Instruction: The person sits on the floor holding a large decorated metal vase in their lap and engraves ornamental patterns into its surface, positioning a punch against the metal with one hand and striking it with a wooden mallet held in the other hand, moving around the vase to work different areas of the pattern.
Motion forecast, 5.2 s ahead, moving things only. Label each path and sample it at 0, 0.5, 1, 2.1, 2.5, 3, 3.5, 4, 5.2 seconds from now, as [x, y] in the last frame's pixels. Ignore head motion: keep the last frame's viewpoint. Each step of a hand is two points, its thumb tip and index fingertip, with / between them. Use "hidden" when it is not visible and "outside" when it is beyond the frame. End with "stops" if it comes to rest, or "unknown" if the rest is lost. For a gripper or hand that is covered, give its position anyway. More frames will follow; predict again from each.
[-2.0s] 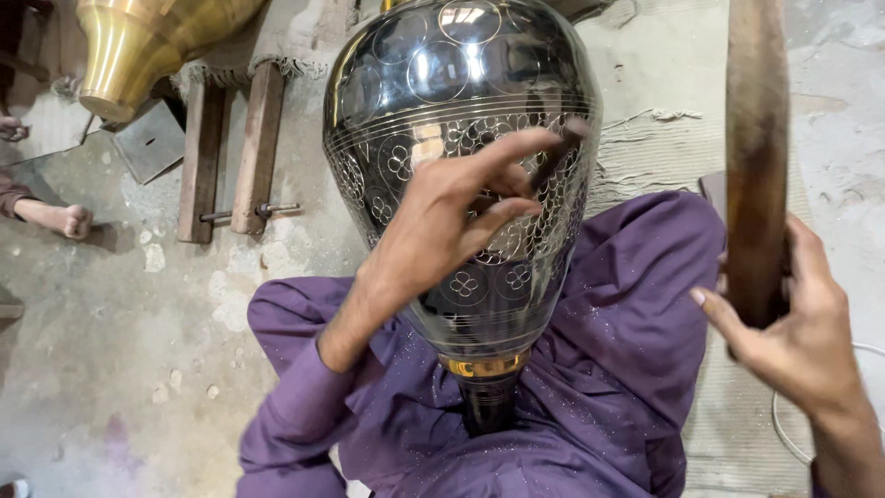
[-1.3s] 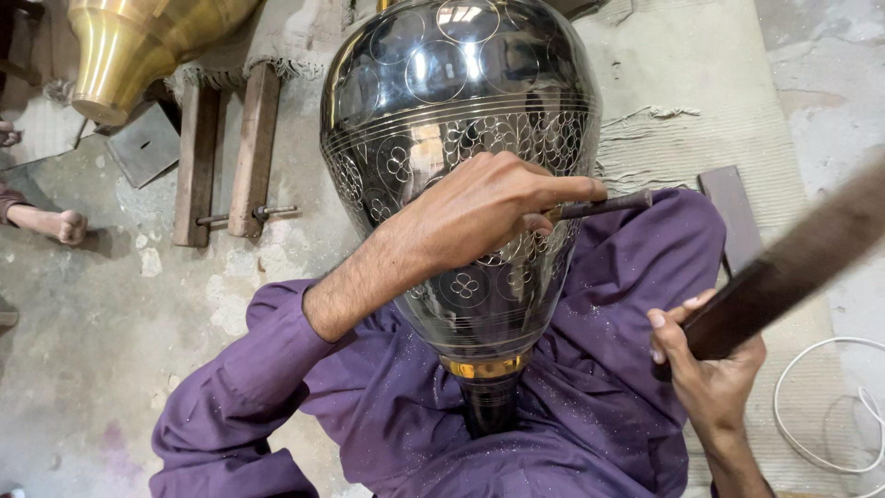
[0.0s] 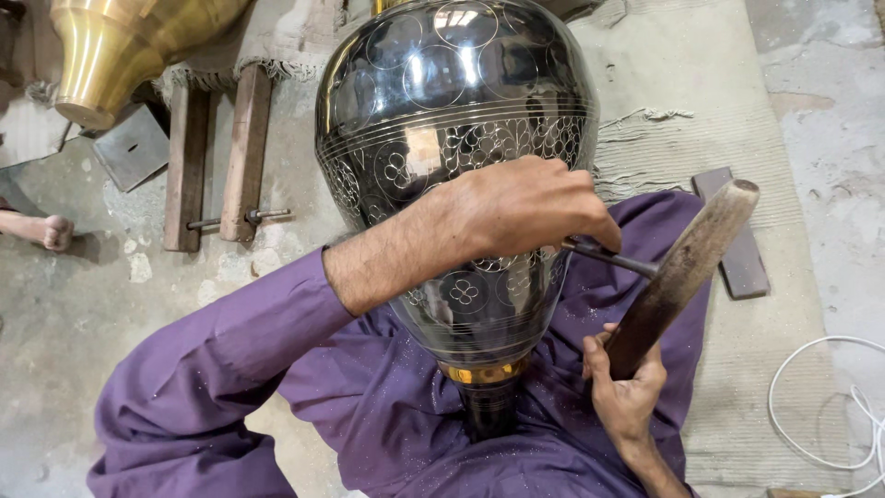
wooden mallet stick: [680, 281] [749, 368] [751, 375] [788, 192] [822, 228] [797, 117] [679, 117] [798, 229] [762, 332]
metal engraving punch: [608, 257] [607, 275] [606, 275] [597, 195] [594, 183] [578, 174] [565, 171] [598, 199] [612, 249]
left hand: [576, 236]/[620, 235] [573, 241]/[615, 252] [572, 239]/[613, 247] [535, 193]/[586, 177] [540, 214]/[583, 164] [536, 212]/[563, 149] [538, 211]/[556, 146] [540, 201]/[589, 182] [574, 233]/[624, 226]
right hand: [589, 328]/[605, 317] [625, 335]/[634, 331] [610, 333]/[628, 329] [682, 287]/[704, 271] [738, 239]/[768, 227] [762, 224]/[803, 146] [755, 215]/[783, 124] [693, 266]/[726, 245] [642, 314]/[695, 299]

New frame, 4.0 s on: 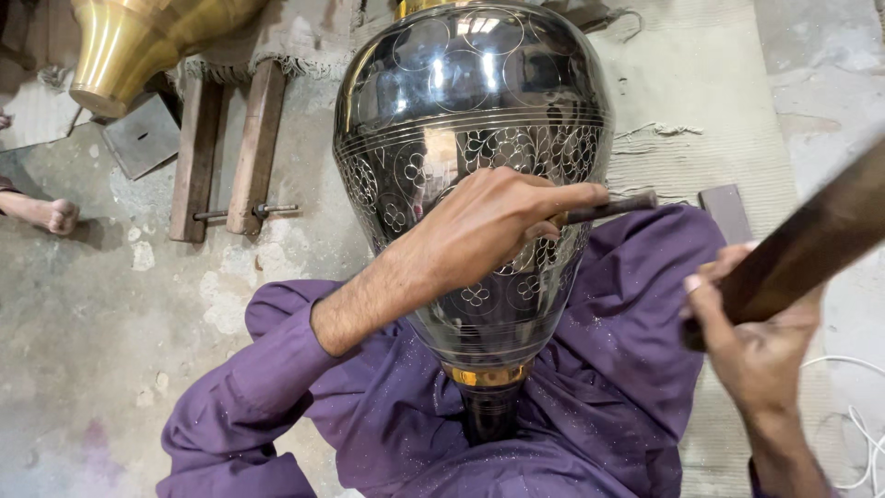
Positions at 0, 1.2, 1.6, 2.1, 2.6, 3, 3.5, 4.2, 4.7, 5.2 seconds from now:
wooden mallet stick: [802, 249] [763, 349] [725, 297] [777, 315] [777, 319] [731, 205] [679, 142] [722, 118] [683, 156] [745, 215]
metal engraving punch: [606, 209] [617, 259] [613, 265] [614, 260] [620, 237] [612, 208] [559, 176] [560, 179] [579, 183] [600, 217]
left hand: [548, 209]/[598, 192] [580, 242]/[630, 238] [586, 231]/[633, 242] [574, 222]/[628, 232] [567, 209]/[626, 209] [559, 207]/[612, 183] [534, 214]/[542, 160] [534, 219]/[548, 158] [542, 219]/[569, 162] [549, 223]/[600, 194]
right hand: [696, 281]/[729, 261] [643, 325]/[696, 313] [624, 319]/[658, 302] [641, 323]/[680, 311] [659, 320]/[693, 307] [706, 285]/[743, 252] [758, 221]/[785, 156] [769, 201]/[830, 118] [740, 240]/[768, 177] [695, 277]/[732, 255]

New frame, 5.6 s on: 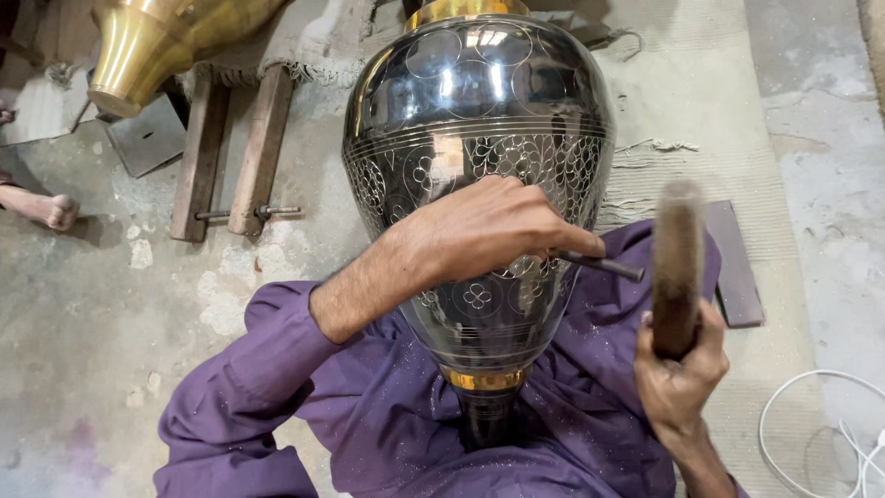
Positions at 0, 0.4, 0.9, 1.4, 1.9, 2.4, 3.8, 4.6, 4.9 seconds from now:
wooden mallet stick: [678, 270] [707, 244] [753, 262] [687, 267] [689, 245] [697, 214] [545, 112] [653, 140] [658, 124]
metal engraving punch: [599, 263] [619, 223] [613, 249] [609, 255] [609, 247] [606, 228] [494, 205] [559, 193] [546, 194]
left hand: [551, 245]/[594, 239] [565, 234]/[616, 201] [581, 235]/[624, 228] [578, 237]/[623, 229] [564, 230]/[614, 218] [554, 219]/[599, 207] [513, 232]/[487, 188] [532, 231]/[550, 173] [525, 231]/[538, 174]
right hand: [641, 316]/[675, 292] [630, 326]/[696, 281] [631, 331]/[661, 316] [610, 335]/[631, 333] [622, 325]/[644, 319] [651, 308]/[678, 307] [727, 191]/[679, 102] [725, 218]/[730, 139] [746, 208]/[740, 124]

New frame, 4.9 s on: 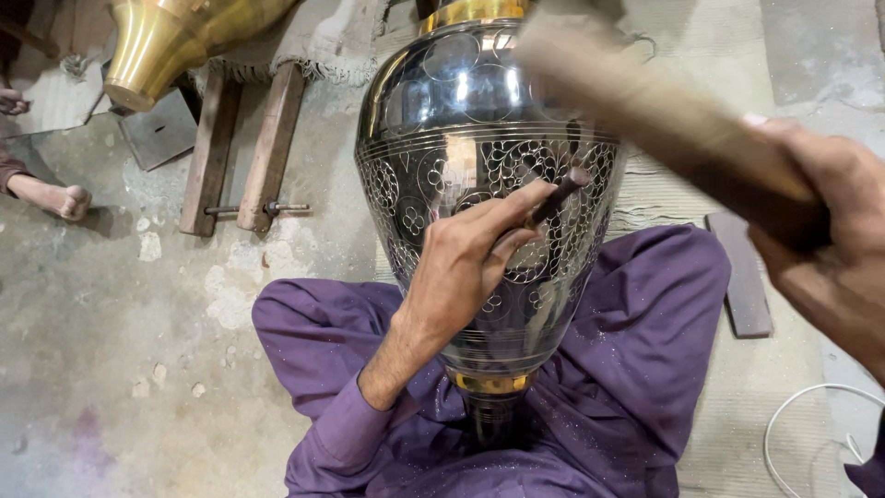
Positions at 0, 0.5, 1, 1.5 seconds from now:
wooden mallet stick: [671, 131] [656, 102] [587, 145] [592, 143]
metal engraving punch: [556, 198] [541, 199] stops
left hand: [533, 235]/[548, 178] [527, 237]/[528, 181] [526, 236]/[521, 183] [527, 237]/[530, 181]
right hand: [757, 218]/[754, 134] [741, 201]/[738, 127] [727, 206]/[708, 124] [726, 195]/[710, 125]

